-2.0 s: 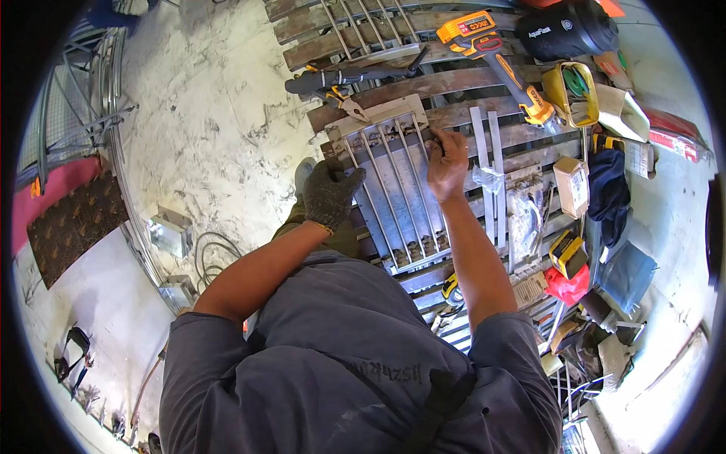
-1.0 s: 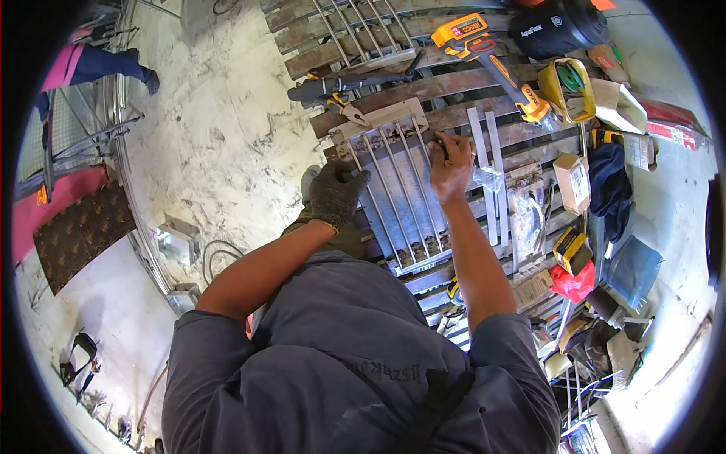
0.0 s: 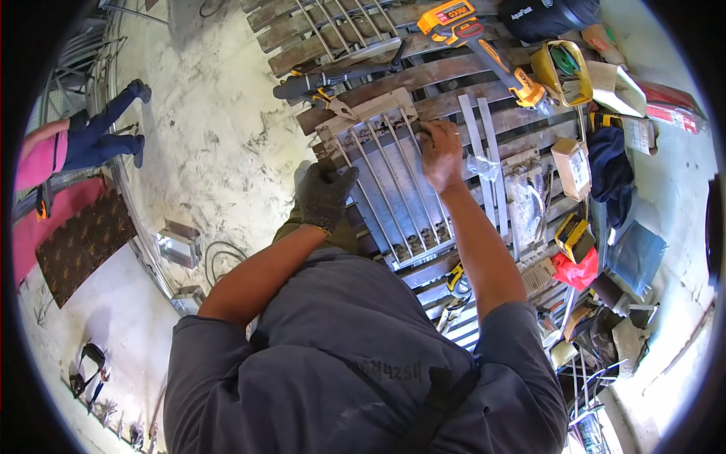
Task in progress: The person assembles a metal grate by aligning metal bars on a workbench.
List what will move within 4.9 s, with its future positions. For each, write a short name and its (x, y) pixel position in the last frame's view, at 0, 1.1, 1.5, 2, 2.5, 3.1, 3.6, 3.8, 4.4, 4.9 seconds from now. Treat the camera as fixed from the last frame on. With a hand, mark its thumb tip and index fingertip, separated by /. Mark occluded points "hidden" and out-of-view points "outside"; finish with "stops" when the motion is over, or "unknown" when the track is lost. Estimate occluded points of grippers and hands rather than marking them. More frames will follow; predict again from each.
left hand: (355, 174)/(337, 172) (356, 173)/(345, 181) (334, 190)/(323, 182) (311, 169)/(314, 159) (296, 166)/(308, 159) (308, 160)/(331, 159) (307, 164)/(333, 155) (306, 162)/(334, 152) (307, 166)/(330, 157) (308, 168)/(332, 153)
right hand: (425, 136)/(424, 125) (453, 172)/(455, 161) (513, 215)/(514, 204) (376, 198)/(373, 181) (338, 178)/(350, 172) (335, 169)/(344, 159) (355, 171)/(403, 150) (350, 171)/(420, 126) unknown

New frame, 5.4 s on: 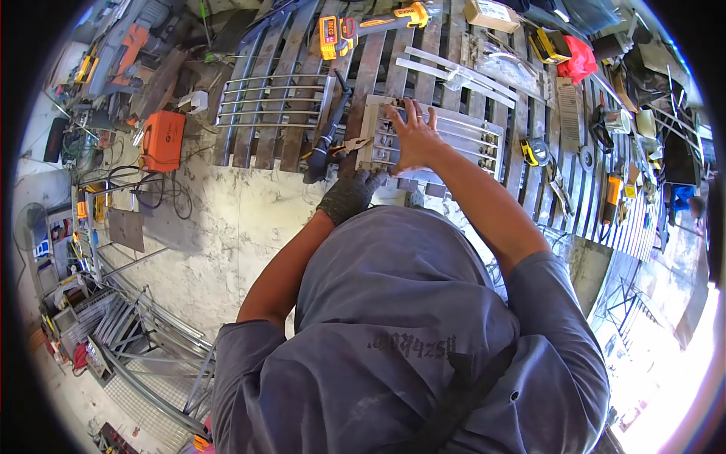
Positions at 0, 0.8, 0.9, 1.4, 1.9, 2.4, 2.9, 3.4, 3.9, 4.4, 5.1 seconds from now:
left hand: (377, 199)/(380, 174) (372, 190)/(384, 169) (374, 194)/(379, 170) (373, 191)/(382, 172) (375, 189)/(379, 167) (372, 194)/(375, 170) (373, 191)/(374, 170) (375, 194)/(374, 172) (371, 190)/(376, 170) (372, 193)/(381, 171) (373, 183)/(383, 170)

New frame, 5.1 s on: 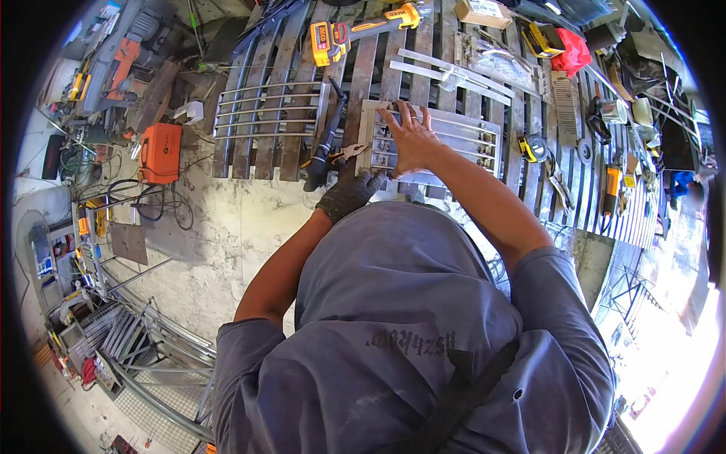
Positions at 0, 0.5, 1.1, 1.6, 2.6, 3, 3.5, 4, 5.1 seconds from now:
left hand: (373, 189)/(382, 174) (374, 197)/(381, 172) (375, 181)/(380, 165) (380, 104)/(387, 96) (408, 107)/(402, 99) (408, 108)/(403, 104) (409, 106)/(404, 102) (422, 106)/(417, 105) (418, 105)/(422, 105)

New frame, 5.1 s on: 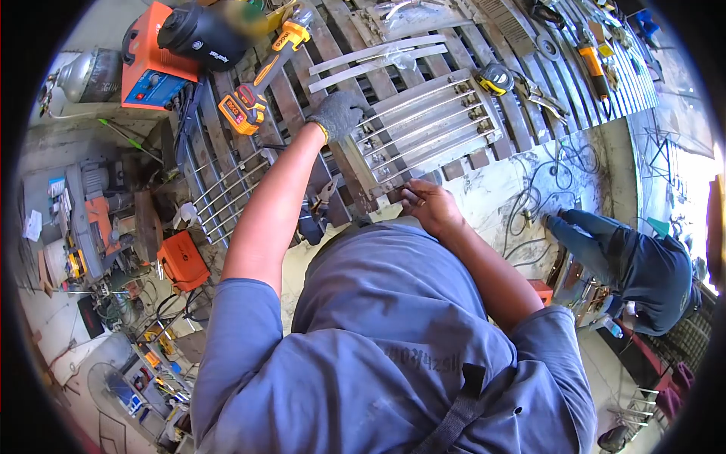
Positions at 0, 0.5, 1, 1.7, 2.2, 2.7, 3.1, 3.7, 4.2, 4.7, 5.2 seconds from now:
left hand: (361, 111)/(366, 107) (360, 111)/(364, 109) (360, 112)/(363, 111) (357, 109)/(361, 111) (359, 111)/(359, 111) (358, 112)/(359, 111) (358, 111)/(360, 113) (357, 111)/(361, 113) (358, 111)/(361, 111) (373, 109)/(362, 113) (362, 100)/(350, 96)
right hand: (413, 182)/(409, 181) (413, 180)/(408, 182) (413, 182)/(411, 180) (400, 192)/(400, 183) (404, 197)/(405, 182) (405, 197)/(407, 181) (405, 195)/(406, 181) stops

